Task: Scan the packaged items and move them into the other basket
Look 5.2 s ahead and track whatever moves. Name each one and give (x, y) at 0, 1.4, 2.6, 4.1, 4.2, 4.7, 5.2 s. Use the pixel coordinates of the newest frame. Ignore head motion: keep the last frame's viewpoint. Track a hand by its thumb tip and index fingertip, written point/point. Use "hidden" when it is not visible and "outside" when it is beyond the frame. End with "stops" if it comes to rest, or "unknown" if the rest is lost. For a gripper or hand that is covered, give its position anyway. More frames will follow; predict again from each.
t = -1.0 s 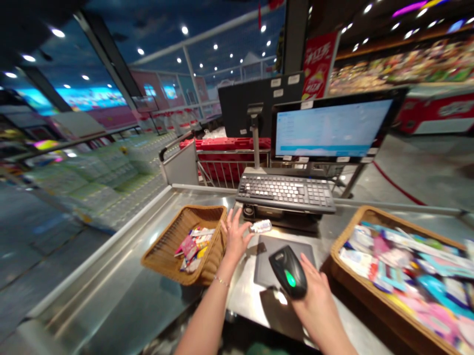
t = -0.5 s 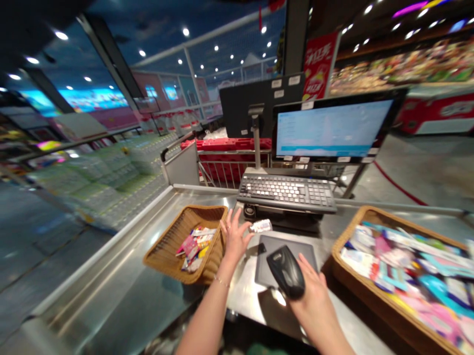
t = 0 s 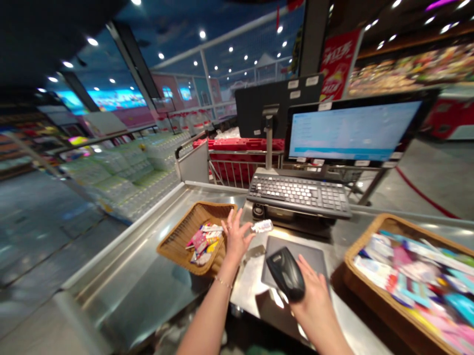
black handheld barcode scanner: (285, 273) (260, 271) (255, 273) (270, 274) (271, 274) (277, 273) (284, 273)
small white printed packet: (262, 227) (238, 230) (214, 233) hidden hidden hidden hidden
left hand: (252, 234)/(253, 226) (229, 239)/(229, 232) (213, 238)/(212, 230) (232, 235)/(230, 227) (233, 236)/(231, 227) (240, 233)/(238, 226) (247, 232)/(247, 224)
right hand: (294, 288)/(282, 264) (268, 284)/(256, 262) (264, 285)/(251, 263) (278, 288)/(267, 264) (280, 289)/(268, 264) (285, 289)/(274, 264) (292, 289)/(282, 263)

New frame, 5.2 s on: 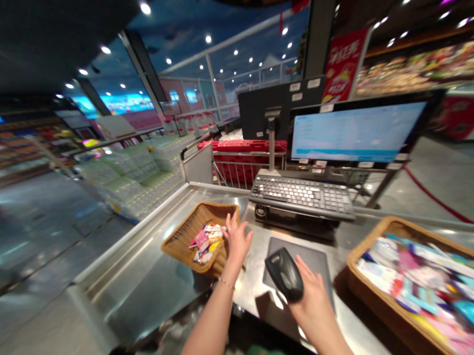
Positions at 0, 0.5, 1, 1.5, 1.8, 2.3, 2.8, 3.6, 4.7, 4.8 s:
black handheld barcode scanner: (284, 273) (291, 274) (300, 279) (313, 285) (319, 287) (330, 291) (340, 295) (358, 304) (404, 333) (408, 336)
left hand: (249, 232)/(249, 224) (256, 233)/(255, 224) (264, 233)/(264, 225) (275, 234)/(275, 226) (279, 234)/(279, 226) (289, 235)/(289, 227) (299, 236)/(299, 228) (321, 242)/(321, 232) (367, 261)/(371, 252) (374, 265)/(378, 255)
right hand: (292, 289)/(283, 264) (297, 290)/(288, 266) (305, 294)/(297, 270) (321, 304)/(310, 275) (329, 306)/(316, 275) (340, 315)/(328, 279) (350, 320)/(337, 284) (370, 330)/(357, 290) outside/(404, 313) outside/(409, 318)

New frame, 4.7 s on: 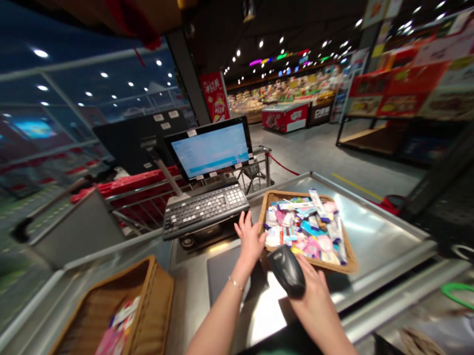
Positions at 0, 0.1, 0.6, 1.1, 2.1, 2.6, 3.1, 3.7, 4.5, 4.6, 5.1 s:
black handheld barcode scanner: (287, 271) (289, 271) (299, 269) (310, 270) (320, 273) (316, 274) (307, 274) (292, 271) (278, 271) (277, 271) (270, 272)
slim white and pink packet: hidden hidden hidden hidden hidden (325, 244) (313, 240) (293, 233) (276, 231) (275, 231) (267, 233)
left hand: (264, 234)/(263, 226) (267, 234)/(267, 226) (286, 234)/(287, 224) (310, 235)/(311, 227) (318, 241)/(321, 235) (321, 244)/(322, 239) (306, 235)/(305, 234) (289, 235)/(288, 230) (271, 235)/(270, 232) (269, 235)/(268, 233) (261, 237)/(260, 235)
right hand: (293, 282)/(284, 257) (296, 282)/(287, 258) (306, 283)/(297, 255) (318, 291)/(309, 258) (326, 287)/(320, 260) (326, 292)/(316, 262) (315, 293)/(303, 262) (298, 285)/(289, 259) (284, 285)/(274, 258) (283, 285)/(273, 259) (279, 288)/(267, 261)

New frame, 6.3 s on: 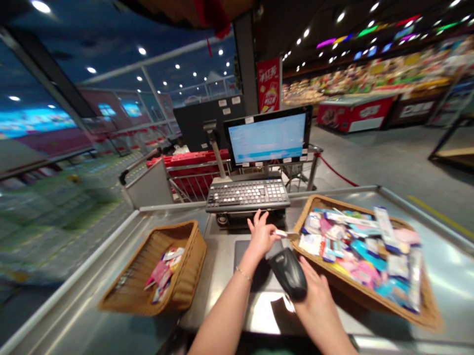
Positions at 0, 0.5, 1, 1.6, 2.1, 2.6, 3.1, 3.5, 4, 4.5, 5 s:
black handheld barcode scanner: (289, 273) (284, 276) (275, 276) (270, 274) (265, 271) (258, 269) (252, 267) (246, 271) (240, 276) (234, 279) (227, 281)
slim white and pink packet: (285, 235) (277, 235) (267, 236) (257, 234) (246, 233) (237, 231) (228, 230) (222, 234) (214, 237) (207, 242) (197, 245)
left hand: (279, 237)/(278, 236) (272, 238)/(271, 237) (262, 239)/(260, 238) (251, 239)/(250, 237) (239, 238)/(241, 237) (230, 236)/(231, 235) (221, 234)/(223, 234) (215, 238)/(216, 238) (207, 243)/(210, 242) (200, 247)/(201, 246) (191, 252)/(193, 252)
right hand: (297, 289)/(286, 263) (291, 291)/(280, 266) (281, 289)/(273, 267) (275, 289)/(268, 267) (271, 285)/(263, 268) (264, 280)/(255, 266) (256, 277)/(250, 263) (251, 282)/(245, 265) (245, 287)/(238, 270) (239, 291)/(231, 273) (232, 293)/(224, 277)

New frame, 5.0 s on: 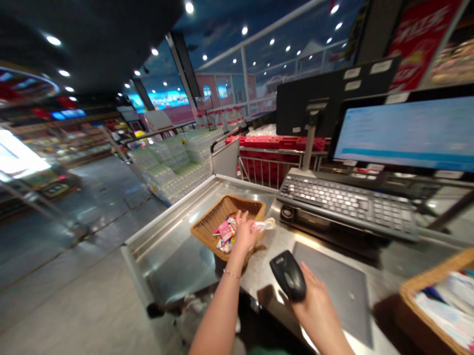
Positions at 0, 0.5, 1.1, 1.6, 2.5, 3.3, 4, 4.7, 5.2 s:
black handheld barcode scanner: (288, 275) (282, 273) (284, 274) (292, 277) (312, 282) (326, 291) (341, 301) (359, 315) (377, 326)
slim white and pink packet: (264, 225) (255, 224) (245, 225) hidden hidden hidden hidden hidden hidden
left hand: (257, 228)/(258, 229) (248, 227)/(249, 225) (245, 225)/(243, 218) (255, 226)/(254, 221) (273, 226)/(271, 220) (288, 229)/(288, 223) (302, 234)/(301, 228) (317, 240)/(317, 233) (340, 248)/(340, 239)
right hand: (292, 290)/(285, 269) (287, 285)/(278, 268) (290, 290)/(281, 269) (297, 292)/(290, 271) (319, 300)/(310, 275) unknown

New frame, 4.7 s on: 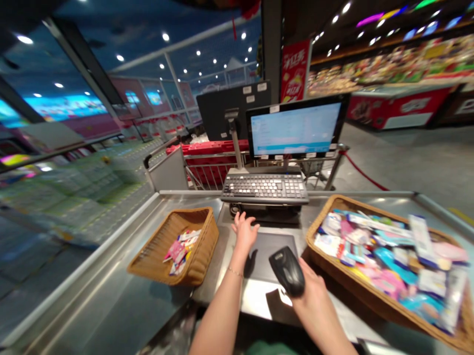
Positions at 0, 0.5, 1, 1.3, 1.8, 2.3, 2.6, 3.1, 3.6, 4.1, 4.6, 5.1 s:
black handheld barcode scanner: (287, 270) (297, 271) (303, 272) (312, 273) (325, 279) (348, 289) (359, 296) (375, 302) (375, 301) (357, 295) (339, 285) (323, 277)
small white sachet: hidden hidden hidden hidden hidden hidden hidden hidden hidden (341, 231) (322, 229) (306, 224)
left hand: (257, 226)/(256, 220) (271, 225)/(270, 219) (281, 226)/(281, 219) (292, 226)/(291, 219) (316, 235)/(317, 226) (346, 246)/(349, 238) (359, 249)/(361, 239) (360, 236)/(357, 224) (357, 238)/(348, 221) (342, 237)/(332, 227) (321, 234)/(315, 228) (304, 230)/(299, 225)
right hand: (291, 286)/(285, 262) (303, 289)/(295, 263) (310, 290)/(301, 264) (319, 293)/(311, 265) (332, 298)/(325, 267) (357, 312)/(347, 279) (367, 322)/(361, 285) (385, 332)/(379, 291) (382, 325)/(376, 288) (364, 316)/(355, 281) unknown

